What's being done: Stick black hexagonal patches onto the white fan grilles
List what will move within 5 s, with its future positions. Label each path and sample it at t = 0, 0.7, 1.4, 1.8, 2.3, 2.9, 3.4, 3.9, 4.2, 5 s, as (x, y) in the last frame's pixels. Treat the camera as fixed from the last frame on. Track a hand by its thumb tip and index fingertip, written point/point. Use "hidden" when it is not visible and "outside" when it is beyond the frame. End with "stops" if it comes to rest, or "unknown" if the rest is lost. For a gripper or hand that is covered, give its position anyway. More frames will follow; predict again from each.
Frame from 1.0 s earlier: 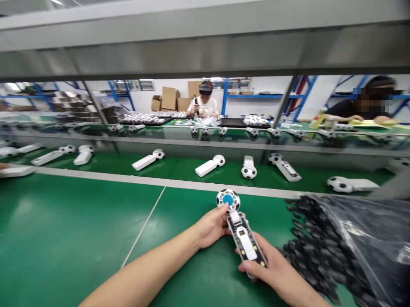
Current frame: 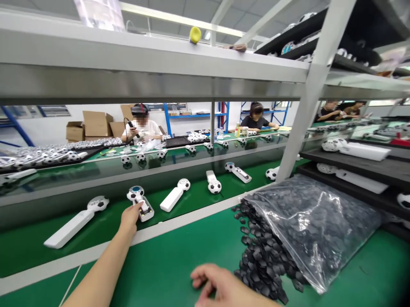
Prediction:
white soccer-ball handheld fan: (140, 204) (126, 209) (161, 211) (164, 211) (166, 211) (164, 210) (86, 217) (175, 195) stops
white soccer-ball handheld fan: (175, 195) (197, 186) (200, 203) (197, 203) (193, 204) (189, 206) (173, 194) (200, 184) stops
white soccer-ball handheld fan: (77, 222) (77, 222) (77, 222) (77, 222) (77, 222) (77, 222) (77, 222) (158, 197) (167, 196) (151, 208)
white soccer-ball handheld fan: outside outside outside outside outside outside outside outside (3, 245) (42, 235)
left hand: (144, 204)/(141, 205) (149, 207)/(144, 202) (171, 218)/(170, 208) (172, 219)/(172, 208) (173, 220)/(173, 208) (171, 218)/(170, 207) (121, 208)/(119, 206) (90, 217)/(63, 213) (58, 227)/(49, 229) (104, 221)/(103, 216)
right hand: (195, 290)/(190, 261) (190, 195)/(192, 188) (203, 203)/(199, 205) (202, 208)/(198, 210) (200, 211)/(197, 210) (200, 210)/(197, 211) (195, 191)/(198, 192) (158, 210)/(167, 199) (183, 198)/(187, 190) (176, 205)/(173, 203)

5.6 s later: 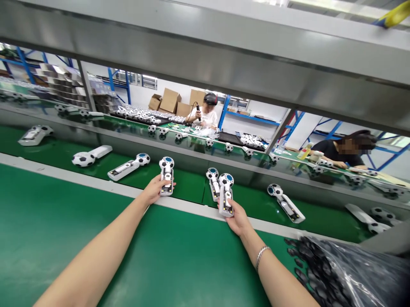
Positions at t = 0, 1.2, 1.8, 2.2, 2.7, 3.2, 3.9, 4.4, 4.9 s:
white soccer-ball handheld fan: (225, 194) (210, 189) (205, 183) (216, 201) stops
white soccer-ball handheld fan: (167, 176) (166, 172) (175, 172) stops
white soccer-ball handheld fan: (129, 167) (129, 167) (155, 167) (191, 195) (166, 201) (181, 211) (176, 231) (198, 215) (199, 213)
white soccer-ball handheld fan: (92, 156) (92, 156) (92, 156) (92, 156) (129, 166) (126, 190) (129, 213) (151, 205) (156, 207)
left hand: (172, 181)/(171, 177) (179, 176)/(179, 174) (168, 181)/(165, 174) (204, 207)/(205, 187) (145, 176)/(132, 165) (123, 176)/(130, 177) (155, 199)/(156, 197) (164, 209)/(164, 194) (167, 210)/(168, 196)
right hand: (227, 198)/(225, 198) (219, 195)/(222, 190) (211, 192)/(214, 186) (202, 194)/(204, 191) (193, 200)/(200, 190) (197, 202)/(202, 192) (193, 210)/(200, 196) (204, 208)/(204, 198) (204, 208)/(204, 197)

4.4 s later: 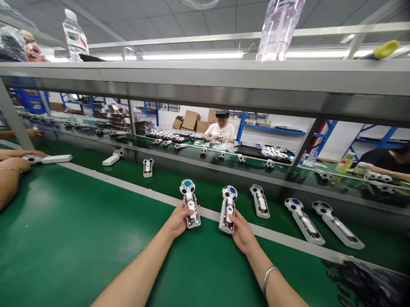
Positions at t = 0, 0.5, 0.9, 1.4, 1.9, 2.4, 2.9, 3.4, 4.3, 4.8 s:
white soccer-ball handheld fan: (227, 209) (228, 209) (228, 209) (229, 209) (227, 208) (240, 198) (277, 206) stops
white soccer-ball handheld fan: (190, 203) (193, 205) (198, 206) (201, 208) (204, 204) (213, 189) stops
white soccer-ball handheld fan: (148, 167) (148, 167) (148, 167) (148, 167) (148, 167) (180, 173) (200, 191) (235, 222) (197, 212) (217, 222)
white soccer-ball handheld fan: (113, 158) (113, 158) (113, 158) (113, 158) (113, 158) (113, 158) hidden hidden (160, 170) (168, 183)
left hand: (195, 212)/(194, 199) (197, 213)/(197, 202) (200, 216)/(200, 202) (202, 217)/(201, 203) (209, 209)/(208, 202) (198, 183)/(187, 174) unknown
right hand: (230, 213)/(228, 206) (229, 214)/(228, 205) (228, 216)/(228, 204) (227, 217)/(227, 204) (227, 214)/(225, 204) (246, 201)/(245, 198) (220, 208)/(226, 198) (222, 219)/(219, 218) (207, 234)/(208, 218) (215, 226)/(214, 219)

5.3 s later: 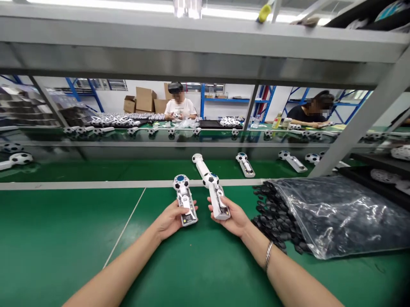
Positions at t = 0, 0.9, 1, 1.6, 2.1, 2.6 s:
white soccer-ball handheld fan: (184, 200) (190, 200) (190, 200) (193, 201) (191, 201) (188, 201)
left hand: (189, 209)/(189, 197) (192, 209)/(193, 201) (192, 209)/(192, 201) (196, 214)/(194, 201) (195, 213)/(194, 201) (192, 206)/(192, 200)
right hand: (220, 195)/(214, 193) (211, 206)/(207, 199) stops

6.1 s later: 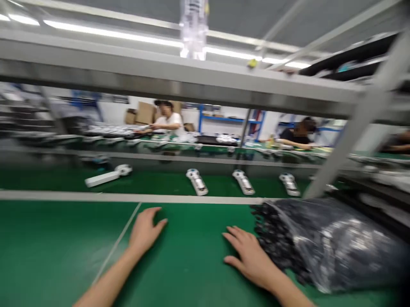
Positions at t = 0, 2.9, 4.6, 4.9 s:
white soccer-ball handheld fan: (108, 177) (171, 212) (189, 206) (192, 207)
left hand: (162, 218)/(161, 210) (178, 213)/(177, 208) (188, 220)/(186, 203) (190, 222)/(187, 204)

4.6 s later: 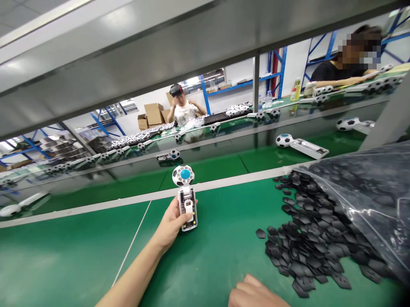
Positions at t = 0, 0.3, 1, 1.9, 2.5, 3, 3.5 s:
white soccer-ball handheld fan: (186, 198) (190, 198) (211, 218) (229, 244) (230, 245) (228, 245) (191, 176)
left hand: (193, 212)/(190, 193) (196, 214)/(192, 194) (203, 225)/(212, 214) (221, 263)/(231, 240) (223, 268)/(229, 237) (221, 263)/(231, 238) (192, 182)/(192, 178)

